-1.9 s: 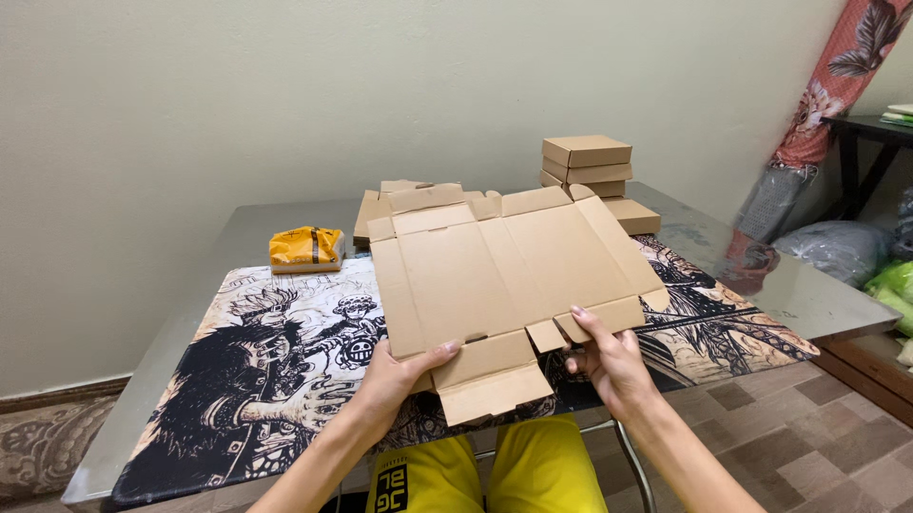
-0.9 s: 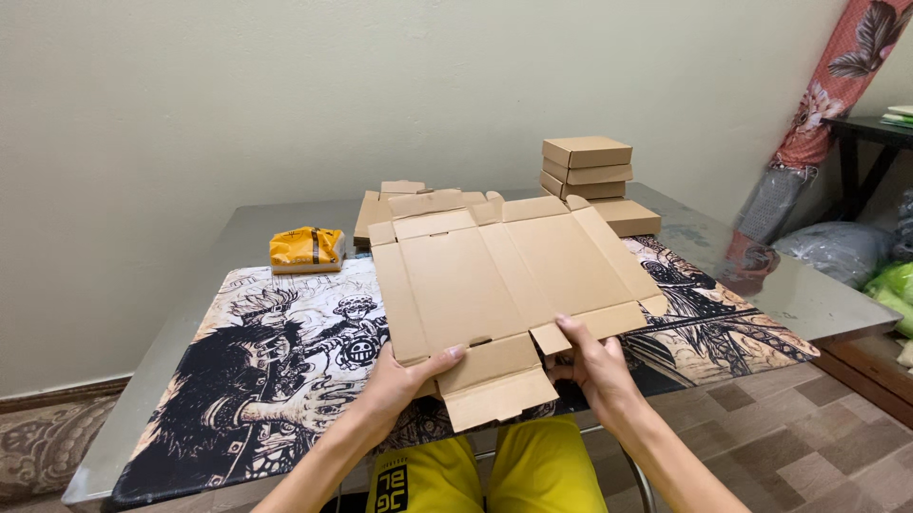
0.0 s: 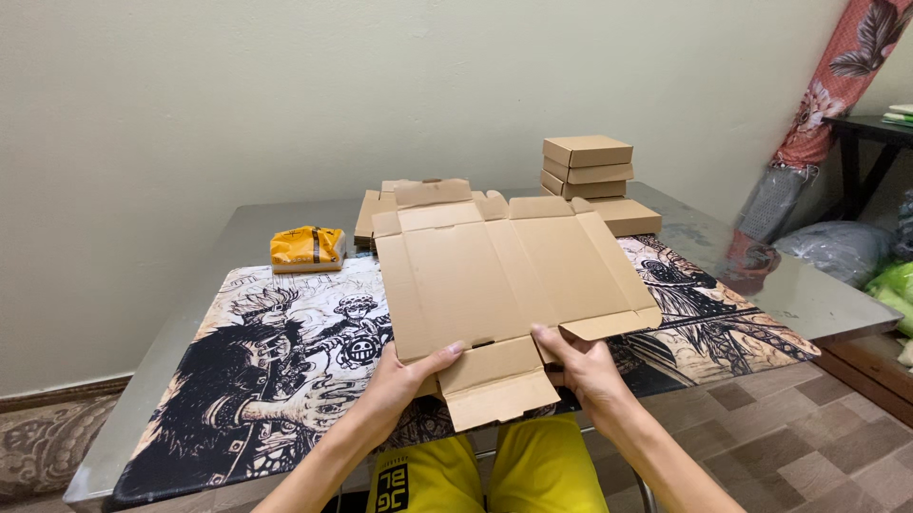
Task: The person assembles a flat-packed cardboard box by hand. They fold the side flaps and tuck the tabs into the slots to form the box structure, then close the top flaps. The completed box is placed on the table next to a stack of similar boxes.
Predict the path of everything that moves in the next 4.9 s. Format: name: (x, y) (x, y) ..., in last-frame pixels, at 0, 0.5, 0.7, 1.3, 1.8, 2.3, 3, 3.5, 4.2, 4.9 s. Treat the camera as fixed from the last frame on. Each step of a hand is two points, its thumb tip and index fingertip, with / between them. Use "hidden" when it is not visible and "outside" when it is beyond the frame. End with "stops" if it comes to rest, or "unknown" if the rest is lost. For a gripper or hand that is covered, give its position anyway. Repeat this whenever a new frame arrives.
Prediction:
brown die-cut cardboard box blank: (511, 282) (510, 284) (494, 270) (487, 256) (480, 247) (474, 273) (460, 265) (463, 239) (499, 237) (509, 235)
left hand: (461, 356)/(458, 336) (462, 357)/(462, 340) (451, 342)/(439, 332) (467, 354)/(457, 336) (454, 343)/(450, 330) (453, 349)/(469, 355) (436, 339)/(457, 346) (451, 348)/(444, 328) (438, 344)/(390, 338) (433, 331)/(434, 336)
right hand: (537, 338)/(534, 340) (525, 345)/(525, 342) (517, 351)/(513, 354) (529, 345)/(524, 353) (509, 355)/(499, 349) (526, 345)/(517, 340) (539, 332)/(550, 335) (541, 337)/(540, 329) (603, 312)/(598, 308) (608, 311)/(611, 311)

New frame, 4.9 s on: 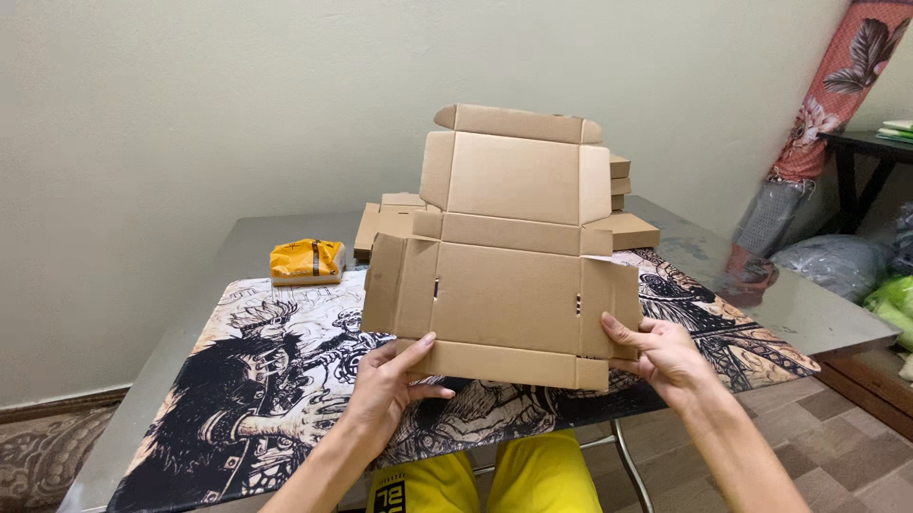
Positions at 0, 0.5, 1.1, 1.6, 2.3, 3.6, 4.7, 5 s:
brown die-cut cardboard box blank: (508, 251) (505, 252) (501, 256) (497, 261) (488, 266) (482, 289) (487, 287) (465, 273)
left hand: (431, 348)/(433, 352) (433, 353)/(436, 358) (443, 355)/(436, 343) (437, 354)/(421, 329) (432, 351)/(417, 330) (398, 337)/(418, 330) (439, 359)/(429, 331) (433, 352)/(432, 331)
right hand: (607, 327)/(609, 327) (603, 319)/(613, 313) (611, 309)/(615, 301) (606, 314)/(607, 311) (594, 323)/(580, 315) (583, 334)/(569, 331) (595, 329)/(578, 321) (593, 328)/(566, 319)

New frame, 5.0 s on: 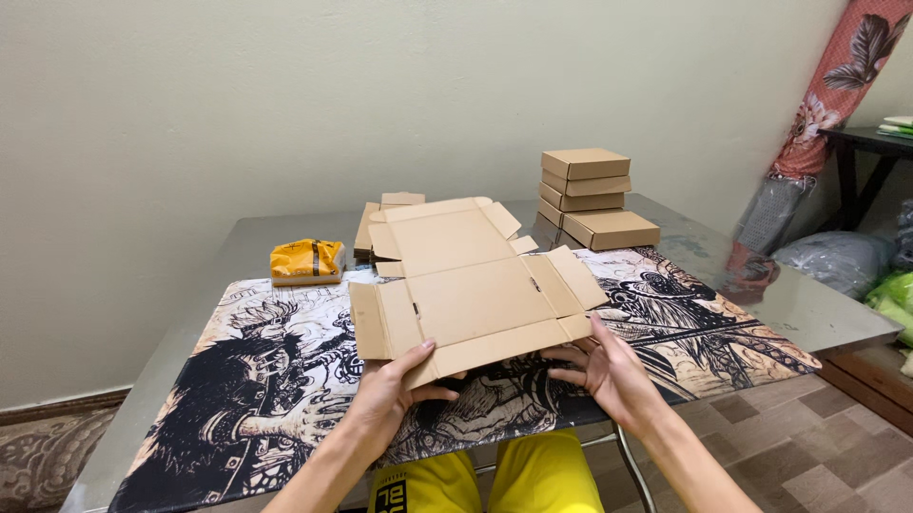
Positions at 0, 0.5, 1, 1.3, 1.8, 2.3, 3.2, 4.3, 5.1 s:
brown die-cut cardboard box blank: (464, 272) (463, 270) (479, 268) (477, 277) (476, 281) (472, 280) (480, 279) (487, 284) (494, 288)
left hand: (432, 351)/(431, 330) (431, 349)/(438, 338) (443, 358)/(440, 336) (429, 362)/(455, 331) (452, 356)/(432, 328) (459, 370)/(449, 340) (467, 375)/(451, 332) (451, 360)/(459, 349) (446, 357)/(454, 347)
right hand: (592, 326)/(565, 318) (600, 324)/(563, 317) (581, 333)/(573, 337) (583, 339)/(572, 336) (565, 349)/(565, 350) (578, 334)/(572, 322) (571, 341)/(580, 299) (557, 350)/(566, 318) (575, 341)/(569, 320)

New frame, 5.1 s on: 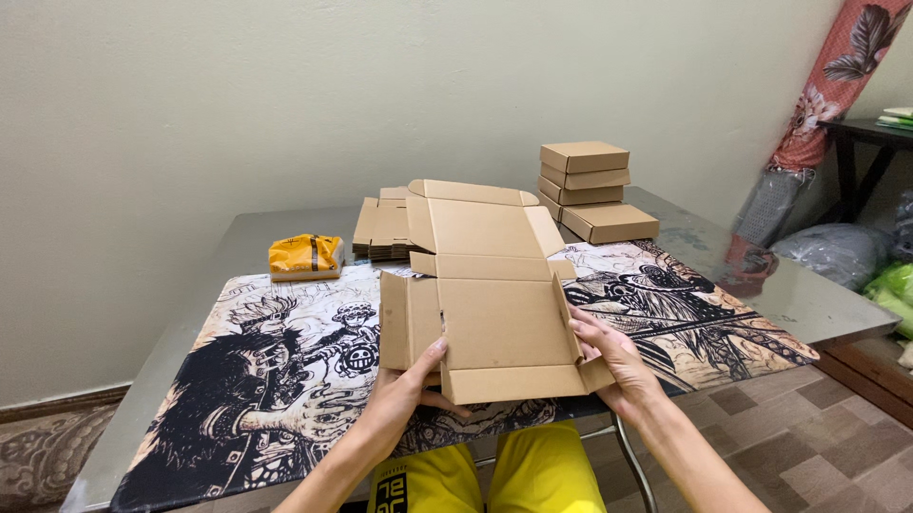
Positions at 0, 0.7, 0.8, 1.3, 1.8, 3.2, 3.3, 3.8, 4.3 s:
left hand: (446, 351)/(453, 341) (389, 320)/(421, 305) (422, 326)/(443, 314) (429, 347)/(430, 323) (409, 334)/(396, 328) (442, 345)/(426, 348) stops
right hand: (575, 334)/(568, 314) (577, 332)/(571, 314) (577, 334)/(571, 313) (563, 351)/(561, 317) (558, 360)/(555, 323) (565, 353)/(556, 323) stops

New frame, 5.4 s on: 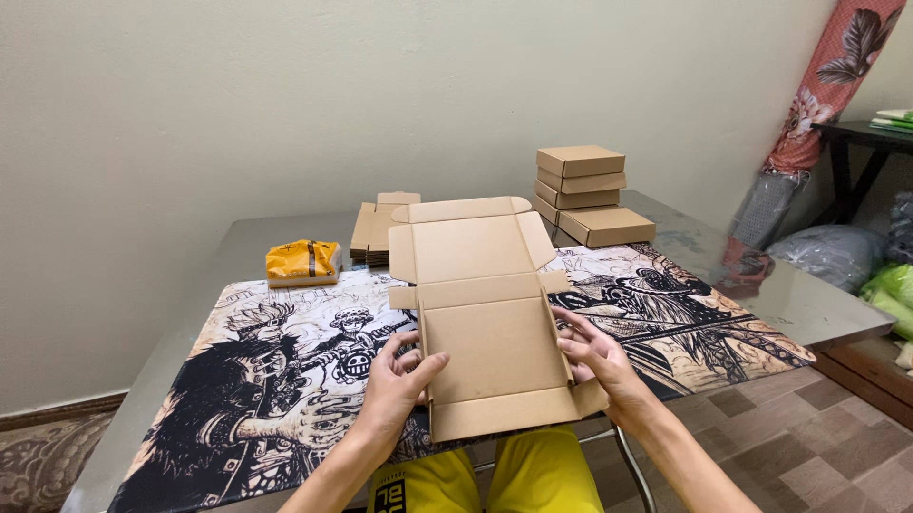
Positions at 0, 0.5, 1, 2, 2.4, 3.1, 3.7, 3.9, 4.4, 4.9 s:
brown die-cut cardboard box blank: (482, 304) (487, 311) (492, 312) (496, 326) (495, 332) (494, 348) (496, 354) (496, 365) stops
left hand: (444, 362)/(428, 342) (429, 356)/(439, 346) (438, 354)/(438, 347) (438, 369)/(438, 355) (441, 365)/(437, 353) (437, 380)/(437, 321) (437, 349)/(408, 366) (428, 340)/(403, 347) (413, 337)/(421, 336) (412, 344)/(417, 342)
right hand: (563, 349)/(552, 314) (581, 343)/(563, 338) (573, 355)/(563, 330) (580, 338)/(579, 310) (572, 341)/(559, 316) (568, 348)/(554, 323) (561, 343)/(561, 330) (568, 345)/(559, 326) (577, 348)/(569, 315) (594, 314)/(568, 308)

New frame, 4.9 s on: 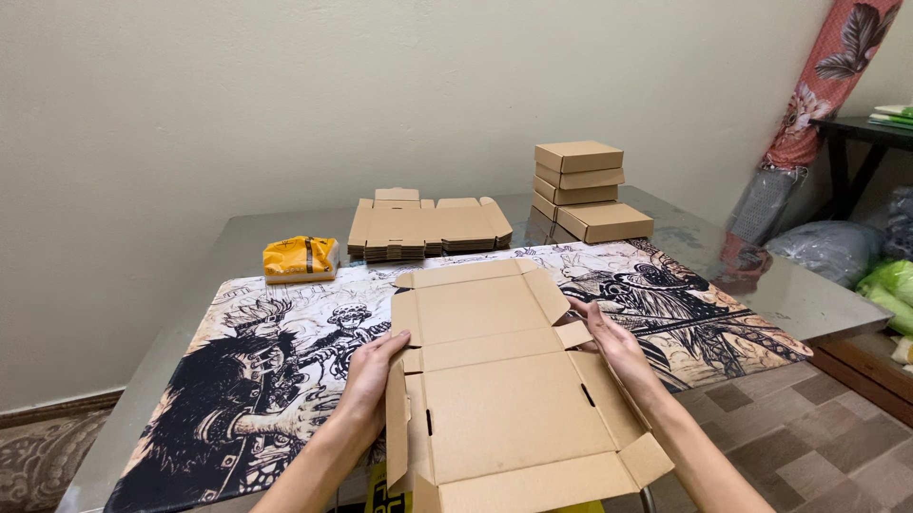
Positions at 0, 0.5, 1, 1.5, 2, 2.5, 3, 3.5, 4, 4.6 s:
brown die-cut cardboard box blank: (494, 365) (493, 367) (493, 382) (494, 384) (493, 397) (496, 398) (508, 409) (509, 419) (514, 415) (488, 319)
left hand: (410, 341)/(415, 338) (410, 343)/(416, 346) (415, 343)/(425, 351) (406, 331)/(426, 328) (433, 346)/(435, 355) (406, 343)/(412, 356) (421, 358)/(415, 343) (422, 369)/(435, 326) (423, 370)/(420, 335) (400, 350)/(363, 314)
right hand: (593, 310)/(567, 304) (588, 310)/(556, 299) (593, 309)/(549, 342) (589, 309)/(547, 327) (568, 323)/(551, 337) (570, 343)/(559, 318) (571, 346)/(554, 315) (571, 353)/(540, 323) (568, 344)/(552, 326) (608, 305)/(574, 307)

